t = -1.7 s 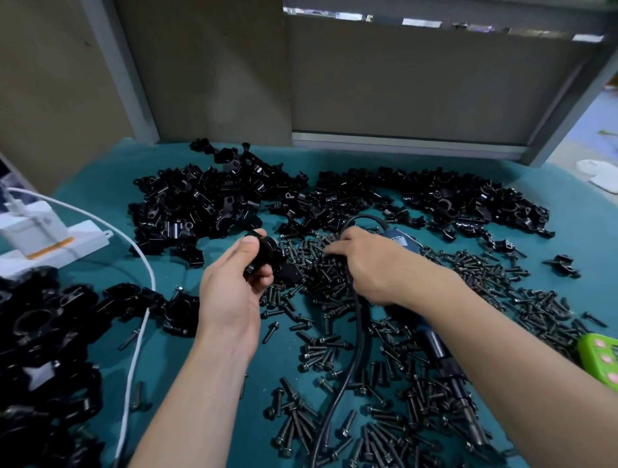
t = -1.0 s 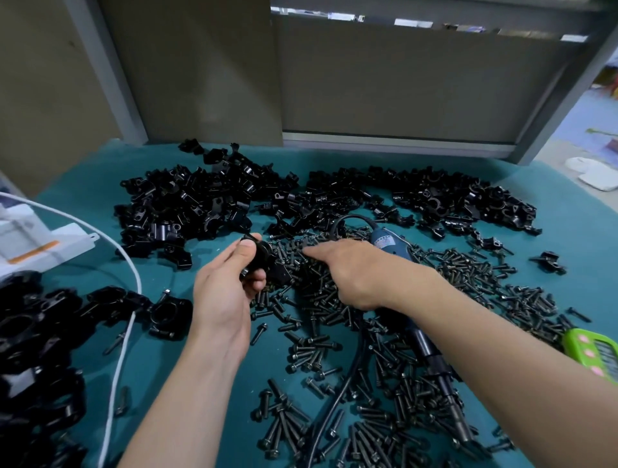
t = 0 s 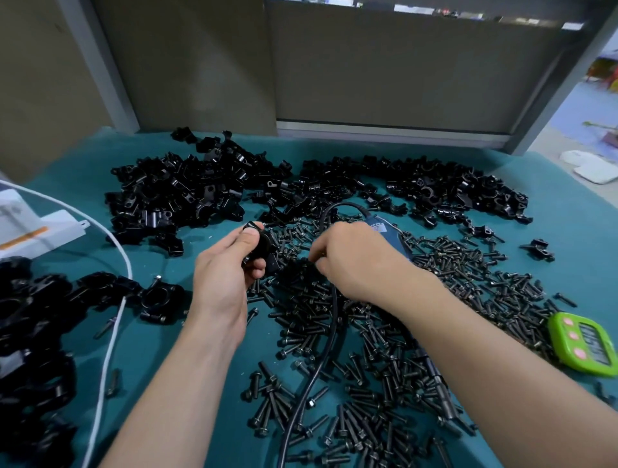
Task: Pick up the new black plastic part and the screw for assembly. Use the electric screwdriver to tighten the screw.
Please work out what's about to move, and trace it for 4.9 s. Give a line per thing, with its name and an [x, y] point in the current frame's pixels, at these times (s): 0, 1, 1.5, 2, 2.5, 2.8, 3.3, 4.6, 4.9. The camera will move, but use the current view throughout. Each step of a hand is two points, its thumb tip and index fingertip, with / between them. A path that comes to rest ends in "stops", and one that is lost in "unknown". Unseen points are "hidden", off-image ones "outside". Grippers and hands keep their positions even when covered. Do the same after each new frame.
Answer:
black plastic ring clamp with tab: [260, 247] [295, 252] [324, 268] [321, 266] [324, 270] [322, 273] [326, 270] [326, 269] [330, 273]
dark metal flange screw: hidden [331, 244] [338, 257] [336, 261] [338, 259] [335, 263] [344, 261] stops
left hand: [251, 234]/[265, 228] [293, 245]/[305, 235] [333, 266]/[348, 247] [343, 266]/[349, 250] [342, 273]/[352, 245] [343, 272]/[354, 249] [344, 272]/[352, 247] [343, 275]/[348, 250] [353, 275]/[362, 251]
right hand: [328, 258]/[318, 264] [333, 252]/[333, 244] [337, 263]/[340, 256] [333, 265]/[340, 267] [340, 248]/[354, 278] [337, 246]/[342, 279] [349, 243]/[356, 277] [344, 256]/[362, 288] [346, 258]/[360, 286]

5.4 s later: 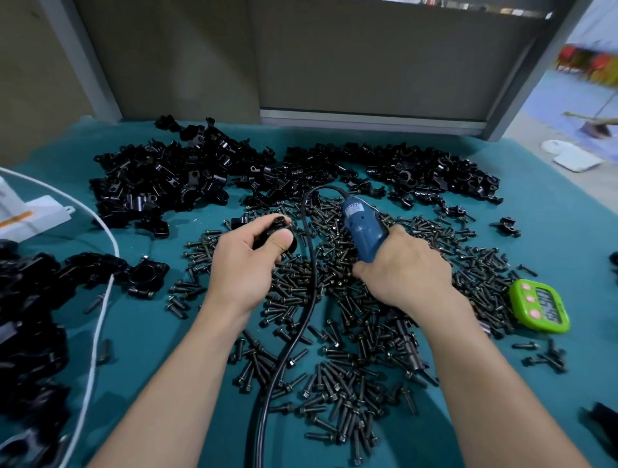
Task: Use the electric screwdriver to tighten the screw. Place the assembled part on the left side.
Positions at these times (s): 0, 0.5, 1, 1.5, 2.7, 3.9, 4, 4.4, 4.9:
black plastic ring clamp with tab: [276, 235] [284, 241] [293, 249] [300, 256] [297, 259] [281, 262] [282, 260] [268, 253] [249, 231]
blue corded electric screwdriver: [379, 256] [407, 203] [421, 216] [419, 228] [408, 228] [393, 228] [394, 223] [402, 215] [385, 216]
dark metal flange screw: [288, 226] [292, 227] [309, 243] [319, 253] [311, 254] [299, 271] [297, 269] [282, 262] [272, 234]
left hand: [284, 229]/[286, 212] [289, 232]/[295, 222] [307, 252]/[313, 239] [315, 260]/[314, 243] [322, 266]/[313, 255] [274, 244]/[280, 252] [269, 244]/[267, 259] [264, 232]/[261, 245] [263, 218]/[267, 212]
right hand: [354, 260]/[388, 250] [392, 212]/[383, 189] [401, 196]/[411, 191] [407, 204]/[410, 204] [395, 205]/[400, 205] [379, 206]/[385, 203] [379, 202]/[384, 198] [392, 198]/[385, 181] [368, 212]/[383, 196]

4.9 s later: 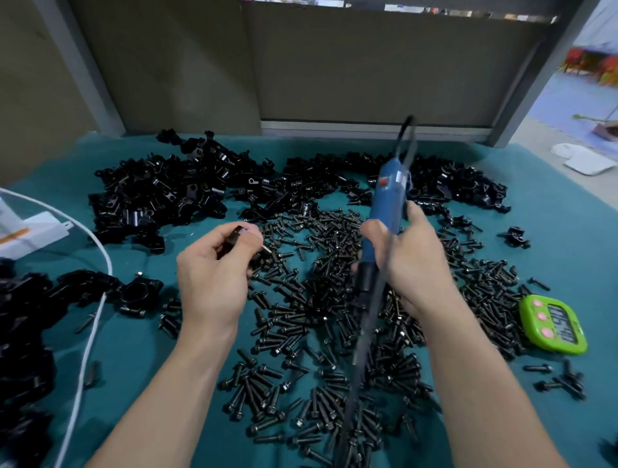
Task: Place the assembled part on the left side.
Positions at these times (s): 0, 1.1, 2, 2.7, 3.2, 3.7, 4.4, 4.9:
black plastic ring clamp with tab: [241, 247] [292, 260] [313, 264] [313, 271] [308, 269] [309, 270] [313, 274] [314, 279]
blue corded electric screwdriver: [380, 232] [386, 258] stops
dark metal flange screw: [266, 250] [307, 254] [337, 252] hidden hidden hidden hidden hidden
dark metal flange screw: hidden hidden hidden hidden [433, 248] [336, 235] [332, 261] [329, 265]
left hand: [256, 233]/[260, 227] [286, 232]/[302, 231] [332, 262]/[330, 256] [340, 284]/[334, 260] [332, 277]/[329, 258] [326, 258]/[324, 278] [335, 262]/[335, 267] [336, 269]/[335, 275]
right hand: [366, 225]/[382, 208] [302, 270]/[301, 251] [345, 267]/[342, 257] [419, 280]/[412, 283] [439, 253]/[423, 248] [332, 244]/[337, 236] [331, 262]/[339, 260] [328, 262]/[335, 267]

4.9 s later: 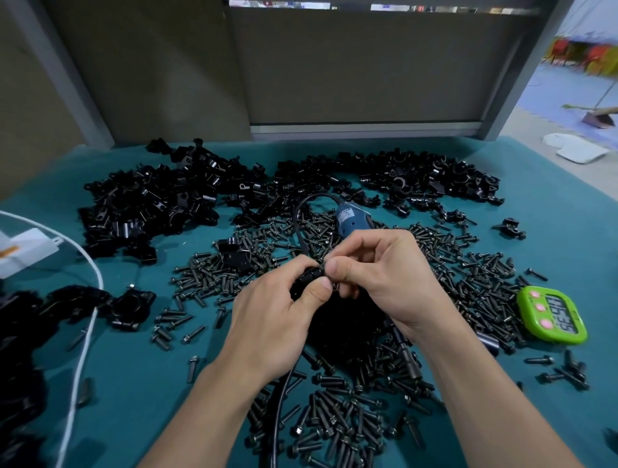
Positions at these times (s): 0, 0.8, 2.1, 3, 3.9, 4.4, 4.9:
black plastic ring clamp with tab: [307, 282] [304, 284] [300, 289] [305, 306] [307, 298] [307, 295] [273, 270]
blue corded electric screwdriver: [367, 251] [367, 251] [367, 251] [367, 251] [367, 251] [367, 251] [371, 266]
dark metal flange screw: [323, 267] [319, 271] [315, 278] [315, 287] hidden hidden hidden
left hand: [328, 271]/[329, 277] [325, 272]/[324, 281] [323, 279]/[324, 288] [307, 263]/[290, 320] [299, 254]/[290, 305] [296, 252]/[294, 305] [296, 252]/[287, 292]
right hand: [321, 264]/[328, 269] [324, 259]/[330, 288] [316, 265]/[334, 297] [316, 290]/[315, 283] [312, 266]/[313, 287] [312, 269]/[313, 286] [351, 247]/[377, 249]

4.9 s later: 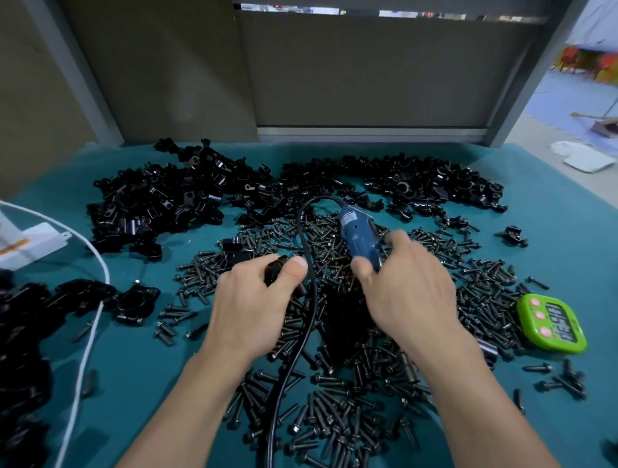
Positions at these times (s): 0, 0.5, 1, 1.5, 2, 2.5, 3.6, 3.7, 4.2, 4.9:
black plastic ring clamp with tab: [276, 270] [281, 276] [291, 285] [296, 294] [301, 298] [299, 300] [297, 302] [296, 302] [296, 302] [266, 275]
blue corded electric screwdriver: [372, 268] [408, 231] [414, 251] [420, 256] [426, 254] [426, 251] [420, 251] [419, 251] [419, 248] [451, 242]
dark metal flange screw: hidden [296, 265] [308, 276] [315, 295] [320, 293] [314, 295] [307, 298] [307, 298] [303, 297] hidden
left hand: [299, 252]/[289, 292] [301, 259]/[289, 282] [313, 291]/[308, 283] [309, 311]/[303, 306] [316, 314]/[303, 309] [314, 318]/[297, 317] [315, 313]/[297, 313] [314, 313]/[296, 314] [317, 321]/[297, 315] [298, 286]/[294, 288]
right hand: [353, 249]/[379, 252] [402, 218]/[390, 213] [414, 209]/[406, 225] [400, 226]/[413, 227] [406, 226]/[420, 229] [401, 224]/[416, 226] [391, 227]/[408, 227] [391, 227]/[407, 228] [391, 225]/[407, 225] [434, 210]/[435, 211]

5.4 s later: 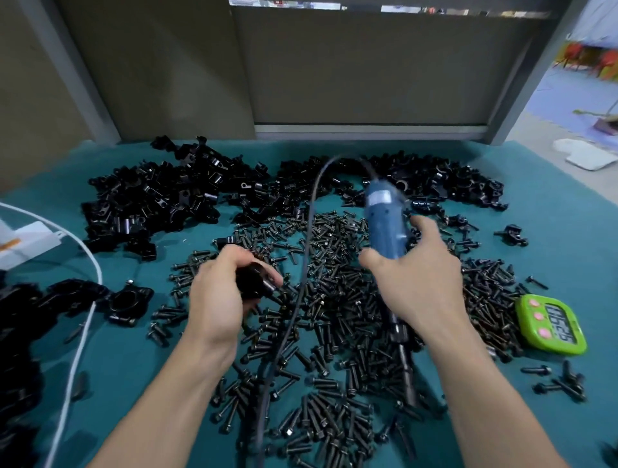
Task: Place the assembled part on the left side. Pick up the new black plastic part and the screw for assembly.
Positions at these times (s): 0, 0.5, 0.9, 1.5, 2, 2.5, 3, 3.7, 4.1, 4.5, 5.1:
black plastic ring clamp with tab: [254, 282] [296, 255] [297, 253] [246, 247] [75, 271] [66, 305] [58, 338] stops
blue corded electric screwdriver: [392, 265] [371, 260] stops
small black plastic clamp piece: hidden hidden hidden hidden hidden hidden hidden [234, 208] [276, 245] [291, 254] [284, 251]
left hand: [243, 251]/[279, 281] [316, 263]/[302, 242] [306, 265]/[298, 225] [243, 225]/[231, 230] [30, 330]/outside [50, 349]/[46, 308] [226, 274]/[245, 264] [242, 229]/[232, 193] [276, 246]/[280, 228] [306, 257]/[320, 248] [287, 251]/[304, 252]
right hand: [362, 250]/[406, 219] [309, 251]/[306, 238] [306, 267]/[297, 240] [257, 256]/[228, 239] [64, 293]/[29, 262] [140, 260]/[109, 259] [200, 207]/[177, 178] [242, 204]/[241, 208] [286, 249]/[269, 245] [301, 272]/[294, 232] [298, 276]/[285, 252]

